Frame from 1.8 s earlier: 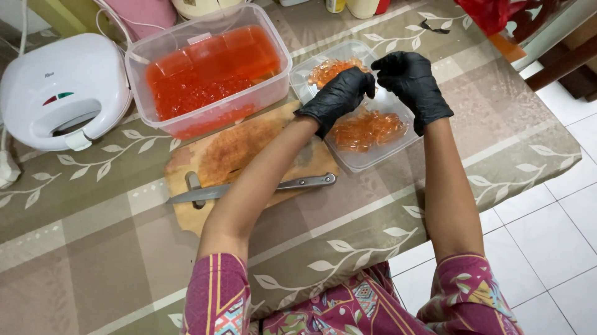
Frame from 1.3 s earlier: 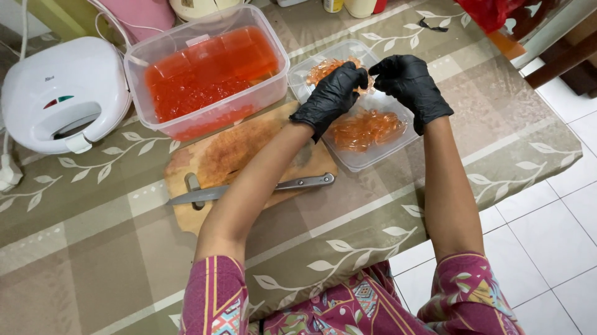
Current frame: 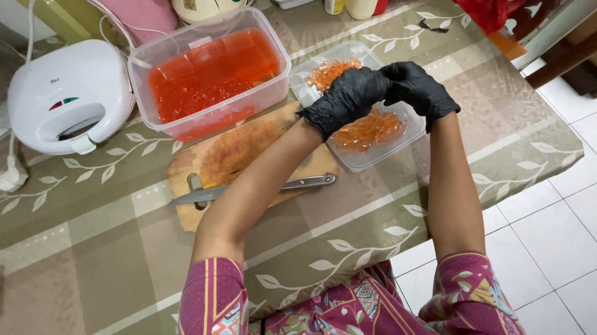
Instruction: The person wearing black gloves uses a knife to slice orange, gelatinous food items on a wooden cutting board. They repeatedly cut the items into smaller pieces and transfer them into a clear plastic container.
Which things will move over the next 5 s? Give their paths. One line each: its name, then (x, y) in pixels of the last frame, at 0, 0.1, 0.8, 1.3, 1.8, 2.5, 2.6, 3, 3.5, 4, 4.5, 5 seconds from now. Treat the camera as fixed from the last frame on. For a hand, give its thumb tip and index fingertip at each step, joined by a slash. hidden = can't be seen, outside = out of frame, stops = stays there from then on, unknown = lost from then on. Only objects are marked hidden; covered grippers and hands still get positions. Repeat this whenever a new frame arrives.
kitchen knife: (229, 192) (229, 192) (229, 192) (229, 192) (229, 192) (229, 192) (229, 192) (231, 195) (266, 181) (266, 198) (267, 204) (262, 198)
bunch of orange jelly strips: (341, 116) (339, 115) (319, 104) (254, 151) (243, 161) (234, 166) (237, 163) (237, 163) (243, 161) (249, 157) stops
left hand: (365, 97)/(380, 91) (368, 95)/(382, 88) (318, 106)/(318, 90) (254, 151)/(249, 138) (236, 162)/(228, 160) (225, 161)/(213, 162) (233, 167)/(218, 156) (228, 152)/(207, 137) (241, 158)/(228, 146) (252, 156)/(238, 147) stops
right hand: (382, 88)/(370, 85) (381, 83)/(371, 85) (335, 106)/(326, 101) (260, 148)/(256, 138) (247, 150)/(242, 140) (249, 170)/(244, 161) (253, 188)/(248, 173) (256, 187)/(256, 173) (289, 187)/(281, 167) (290, 193)/(281, 171) (289, 200)/(282, 179) (286, 192)/(273, 171)

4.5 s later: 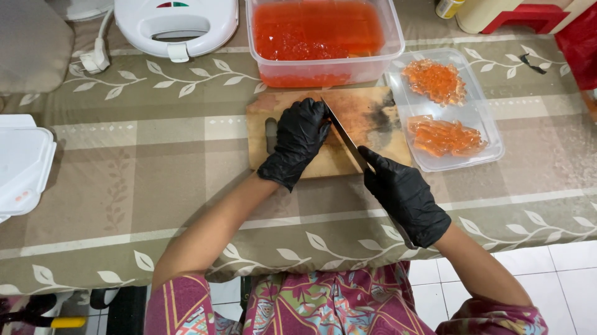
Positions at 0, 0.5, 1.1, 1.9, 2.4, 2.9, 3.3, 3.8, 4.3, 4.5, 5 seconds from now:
kitchen knife: (364, 167) (358, 159) (368, 168) (360, 167) (356, 164) (361, 171) (356, 173) (355, 171) (352, 177) stops
left hand: (328, 124)/(322, 112) (327, 124)/(320, 111) (323, 126)/(316, 112) (322, 127)/(316, 117) (321, 127)/(313, 115) (316, 130)/(309, 118) (316, 130)/(310, 119) (314, 129)/(306, 118) (312, 132)/(304, 120) (310, 133)/(304, 121) (309, 131)/(301, 123)
right hand: (366, 174)/(364, 152) (363, 166)/(358, 141) (372, 175)/(370, 153) (367, 179)/(362, 154) (361, 171)/(357, 146) (366, 179)/(363, 155) (360, 183)/(356, 159) (361, 180)/(356, 156) (359, 186)/(353, 161) (357, 183)/(352, 159) (355, 183)/(349, 157)

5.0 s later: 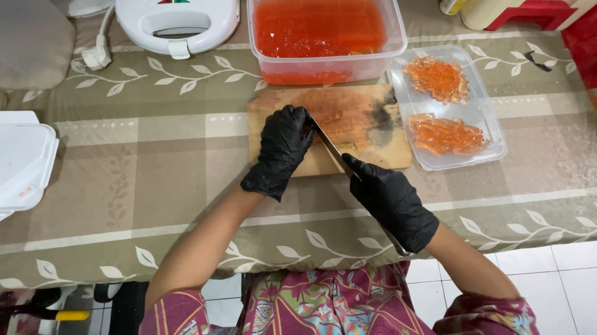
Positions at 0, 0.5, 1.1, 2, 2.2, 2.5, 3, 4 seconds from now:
kitchen knife: (349, 173) (361, 167) (310, 145) (322, 152) (325, 157) stops
bunch of orange jelly strips: (325, 123) (320, 122) (321, 120) (329, 117) (331, 116) (327, 116) (324, 119) (390, 84)
left hand: (310, 129)/(302, 121) (307, 107)/(300, 99) (308, 131)/(308, 109) (324, 118)/(321, 101) (322, 123)/(324, 103) (325, 119)/(326, 99) (327, 121)/(322, 102) (390, 93)/(388, 70)
right hand: (356, 181)/(350, 156) (371, 176)/(364, 146) (349, 159)/(321, 145) (333, 149)/(327, 134) (347, 121)/(336, 103) (333, 117)/(324, 104) (321, 119)/(324, 102) (390, 91)/(390, 68)

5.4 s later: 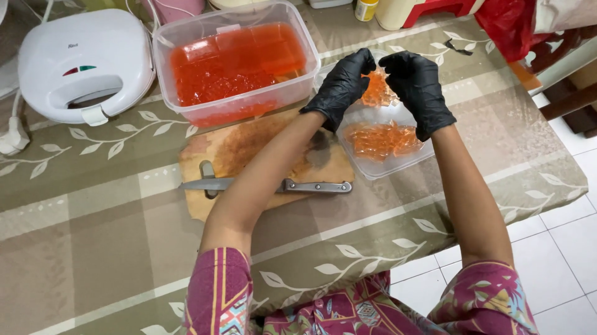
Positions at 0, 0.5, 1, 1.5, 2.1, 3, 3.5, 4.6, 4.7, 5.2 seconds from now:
kitchen knife: (281, 186) (281, 186) (281, 186) (281, 186) (281, 186) (281, 186) (281, 186) (258, 182) (258, 179) (293, 164)
bunch of orange jelly strips: hidden hidden (359, 135) (362, 125) (307, 138) (250, 157) (251, 154) (244, 163) stops
left hand: (363, 79)/(372, 69) (359, 130)/(357, 117) (363, 130)/(361, 118) (362, 127)/(359, 116) (306, 142)/(301, 134) (257, 158)/(253, 149) (251, 155)/(245, 147) (244, 143)/(232, 142) stops
right hand: (391, 78)/(381, 61) (384, 109)/(383, 95) (379, 114)/(381, 100) (376, 110)/(379, 99) (318, 141)/(308, 126) (253, 163)/(250, 149) (269, 144)/(264, 129) (259, 194)/(263, 180) (261, 194)/(267, 181) (289, 177)/(284, 164)

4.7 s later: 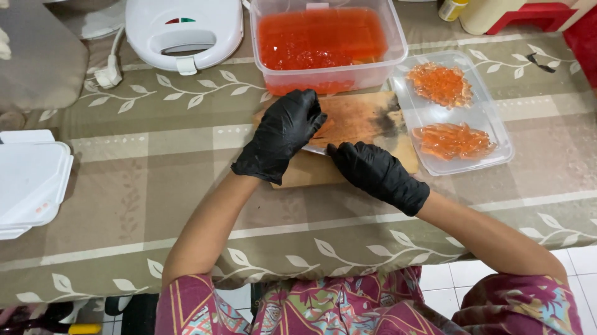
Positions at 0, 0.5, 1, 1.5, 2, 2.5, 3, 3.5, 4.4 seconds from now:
kitchen knife: (323, 151) (359, 143) (372, 145) (375, 156) (376, 159) (368, 153) (379, 162) (370, 165) (376, 169)
bunch of orange jelly strips: (326, 128) (326, 128) (334, 136) (336, 134) (337, 135) (337, 134) (332, 134) (333, 134) (326, 134)
left hand: (324, 115)/(312, 111) (327, 110)/(317, 107) (330, 126)/(322, 113) (331, 128)/(324, 116) (330, 127)/(323, 114) (329, 129)/(321, 113) (325, 132)/(317, 118) (326, 135)/(317, 119) (317, 133)/(309, 123)
right hand: (332, 163)/(339, 152) (361, 152)/(357, 139) (372, 157)/(370, 137) (375, 158)/(365, 136) (376, 160)/(366, 139) (368, 154)/(358, 133) (376, 167)/(370, 144) (371, 168)/(360, 146) (375, 172)/(367, 151)

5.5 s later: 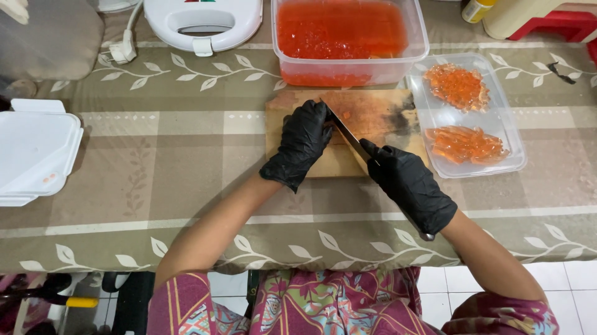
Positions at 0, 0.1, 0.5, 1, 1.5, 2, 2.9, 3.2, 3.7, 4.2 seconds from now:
kitchen knife: (369, 162) (373, 165) (371, 169) (365, 164) (362, 162) (377, 162) (327, 142) (337, 145) (346, 151) (346, 151)
left hand: (331, 130)/(324, 115) (330, 128)/(323, 114) (326, 130)/(320, 118) (326, 128)/(320, 117) (327, 130)/(319, 117) (326, 117)/(320, 107) (335, 126)/(330, 108) (333, 122)/(336, 111) (337, 123)/(336, 109) (347, 119)/(341, 108)
right hand: (372, 162)/(365, 142) (376, 167)/(368, 146) (374, 170)/(366, 148) (368, 169)/(359, 146) (364, 171)/(356, 150) (379, 164)/(369, 141) (348, 165)/(341, 135) (350, 162)/(336, 152) (354, 111)/(350, 97) (339, 113)/(337, 98)

